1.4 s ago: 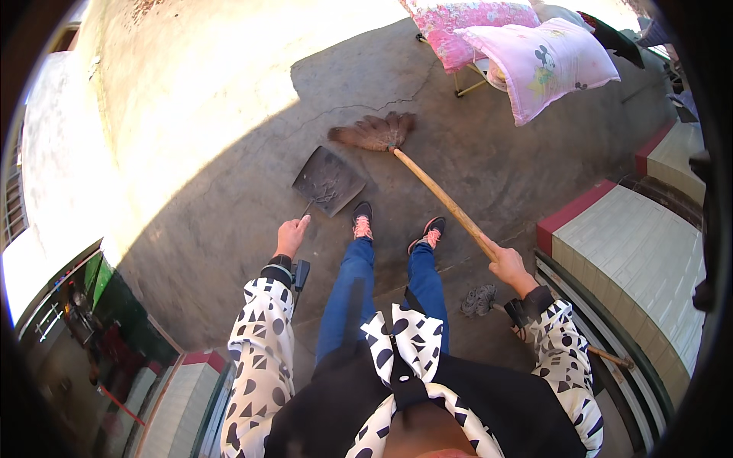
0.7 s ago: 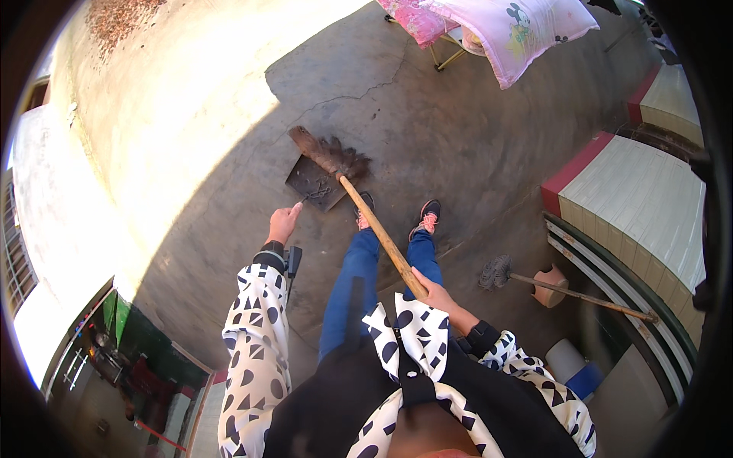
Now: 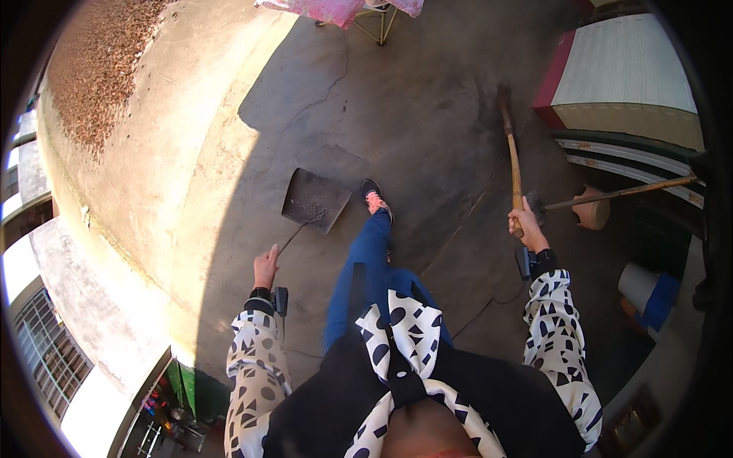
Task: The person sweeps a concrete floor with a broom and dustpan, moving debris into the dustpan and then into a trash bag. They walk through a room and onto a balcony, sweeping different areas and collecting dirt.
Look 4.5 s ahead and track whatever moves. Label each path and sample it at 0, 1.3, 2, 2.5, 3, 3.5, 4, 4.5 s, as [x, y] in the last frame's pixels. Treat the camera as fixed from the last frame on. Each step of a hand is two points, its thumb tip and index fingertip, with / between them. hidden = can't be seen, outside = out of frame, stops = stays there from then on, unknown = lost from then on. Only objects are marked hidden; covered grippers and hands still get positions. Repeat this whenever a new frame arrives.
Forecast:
wooden-handled broom: [513, 155] [305, 135] [326, 246] [342, 218] [360, 249] [366, 256] [284, 261] [350, 264]
dark metal long-handled dustpan: [315, 203] [283, 230] [278, 226] [278, 226] [269, 216] [264, 212] [264, 208] [324, 207]
left hand: [275, 245]/[277, 260] [272, 265]/[275, 279] [260, 259]/[260, 277] [250, 252]/[247, 266] [232, 237]/[224, 246] [233, 229]/[221, 234] [251, 220]/[241, 222] [316, 203]/[305, 203]
right hand: [513, 213]/[524, 197] [340, 206]/[347, 168] [411, 349]/[405, 312] [350, 325]/[360, 292] [369, 365]/[383, 336] [320, 326]/[346, 310] [291, 375]/[304, 347] [319, 358]/[337, 337]

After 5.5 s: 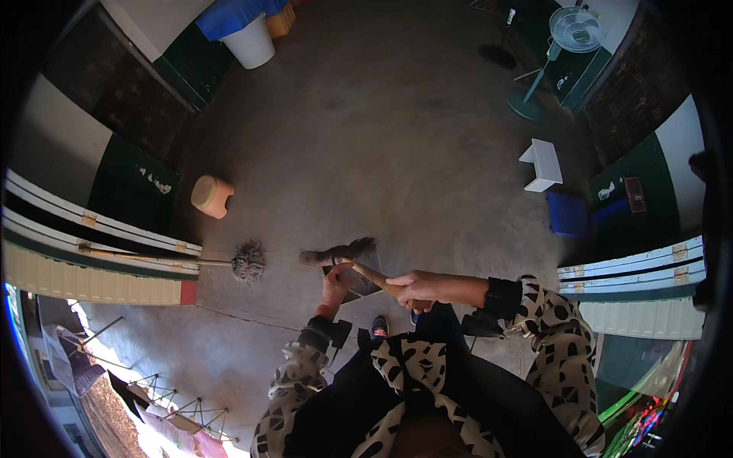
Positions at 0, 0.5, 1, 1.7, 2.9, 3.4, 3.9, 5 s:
wooden-handled broom: [359, 268] [353, 184] [358, 145] [355, 111] [383, 49] [400, 41] [393, 28] [355, 56]
dark metal long-handled dustpan: [361, 279] [375, 197] [384, 157] [374, 121] [400, 45] [401, 46] [406, 66] [375, 82]
left hand: [353, 280]/[351, 265] [354, 214]/[356, 202] [356, 157]/[355, 155] [351, 118]/[349, 117] [391, 49]/[386, 50] [405, 54]/[396, 61] [418, 69]/[431, 77] [416, 97]/[433, 93]
right hand: [405, 304]/[390, 284] [366, 202]/[354, 204] [458, 132]/[455, 135] [472, 92]/[470, 93] [440, 34]/[436, 39] [406, 28]/[407, 31] [408, 16]/[410, 18] [357, 45]/[358, 46]

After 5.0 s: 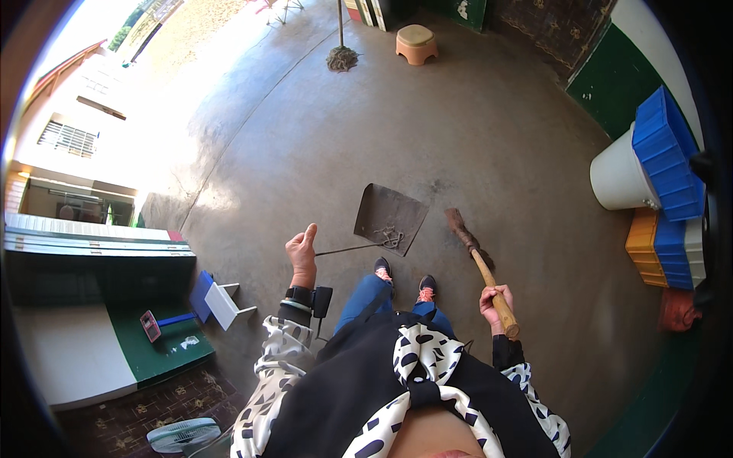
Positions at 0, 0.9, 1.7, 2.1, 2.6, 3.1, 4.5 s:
wooden-handled broom: [481, 264] [495, 208] [352, 97] [260, 107] [265, 79] [272, 81] [188, 154]
dark metal long-handled dustpan: [388, 221] [312, 190] [286, 170] [268, 166] [263, 171] [256, 179] [213, 215]
left hand: [313, 223]/[304, 246] [274, 203]/[275, 221] [254, 206]/[259, 215] [250, 207]/[255, 213] [231, 223]/[238, 225] [244, 218]/[251, 218] [214, 235]/[220, 235]
right hand: [497, 282]/[495, 284] [478, 217]/[481, 220] [334, 112]/[334, 114] [251, 123]/[253, 125] [299, 70]/[300, 73] [273, 102]/[274, 102] [199, 161]/[201, 160]

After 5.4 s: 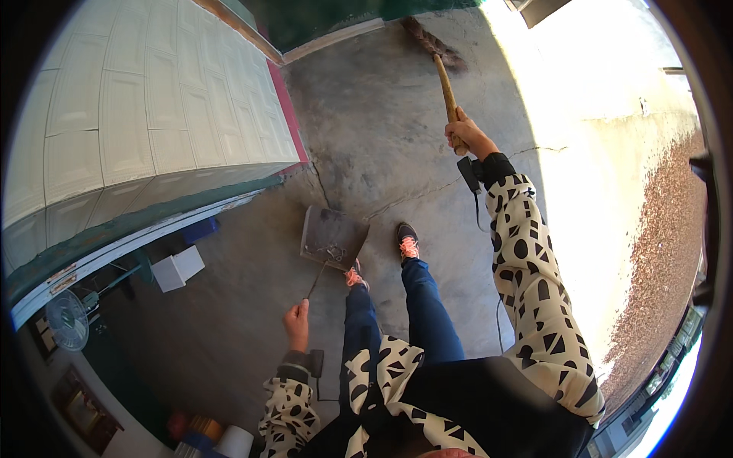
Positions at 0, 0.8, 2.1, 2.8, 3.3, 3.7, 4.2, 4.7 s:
wooden-handled broom: [442, 73] [372, 109] [443, 199] [298, 225] [420, 194] [481, 181] [462, 232] [406, 234]
dark metal long-handled dustpan: [332, 239] [355, 251] [356, 287] [361, 308] [379, 310] [400, 285] [411, 268] [415, 278]
left hand: [305, 301]/[301, 317] [347, 315]/[345, 331] [360, 335]/[362, 348] [378, 349]/[385, 358] [382, 360]/[388, 369] [387, 329]/[387, 341] [419, 296]/[416, 306] [443, 314]/[442, 325]
right hand: [446, 134]/[450, 116] [442, 180]/[429, 145] [481, 283]/[486, 250] [382, 222]/[357, 215] [526, 192]/[504, 181] [589, 226]/[575, 203] [538, 298]/[529, 269] [538, 243]/[507, 221]

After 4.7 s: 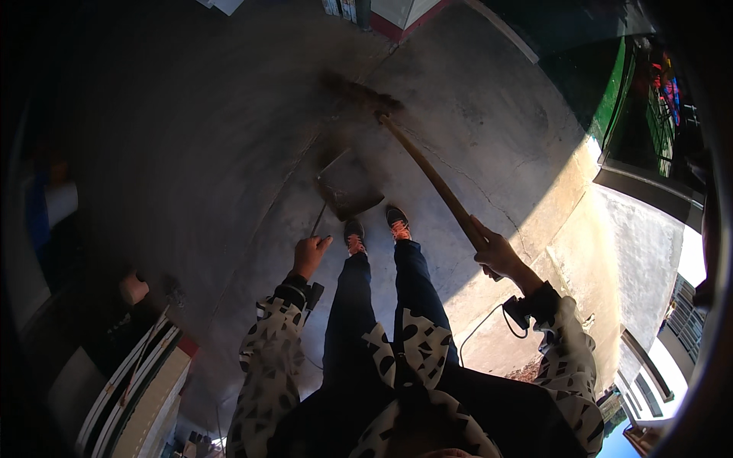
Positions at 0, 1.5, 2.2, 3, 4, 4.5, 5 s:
wooden-handled broom: [401, 137] [365, 254] [364, 277] [464, 180] [372, 297] [420, 234] [417, 202]
dark metal long-handled dustpan: [347, 187] [347, 267] [343, 277] [341, 244] [343, 280] [344, 264] [320, 249]
left hand: [331, 239]/[319, 250] [353, 305]/[356, 314] [351, 305]/[353, 313] [314, 301]/[319, 308] [346, 302]/[344, 313] [336, 296]/[332, 301] [305, 278]/[304, 286]
right hand: [479, 259]/[472, 219] [468, 296]/[446, 267] [449, 322]/[433, 291] [505, 262]/[506, 235] [452, 346]/[443, 328] [487, 300]/[485, 301] [460, 254]/[459, 256]

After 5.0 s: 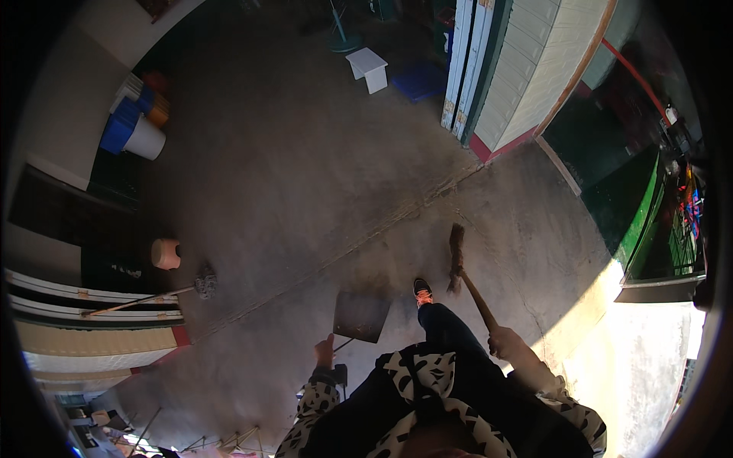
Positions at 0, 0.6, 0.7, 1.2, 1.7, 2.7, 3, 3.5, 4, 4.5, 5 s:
wooden-handled broom: [466, 281] [428, 207] [422, 194] [384, 142] [321, 93] [328, 65] [328, 73] [310, 56] [286, 36] [291, 21] [293, 11]
dark metal long-handled dustpan: [360, 316] [338, 277] [340, 267] [325, 224] [290, 198] [253, 111] [248, 100] [245, 80] [236, 65] [240, 49] [238, 39]
left hand: [335, 336]/[329, 344] [306, 295]/[312, 305] [313, 281]/[313, 291] [297, 246]/[305, 256] [269, 216]/[273, 224] [231, 125]/[231, 130] [228, 110]/[229, 114] [222, 87]/[222, 91] [215, 72]/[216, 75] [219, 54]/[219, 57] [215, 42]/[215, 46]
right hand: [493, 330]/[492, 333] [461, 252]/[465, 255] [456, 235]/[459, 238] [424, 164]/[427, 168] [355, 106]/[358, 107] [318, 73]/[320, 70] [322, 74]/[325, 74] [312, 52]/[311, 53] [293, 30]/[291, 31] [297, 15]/[296, 17] [278, 19]/[277, 20]

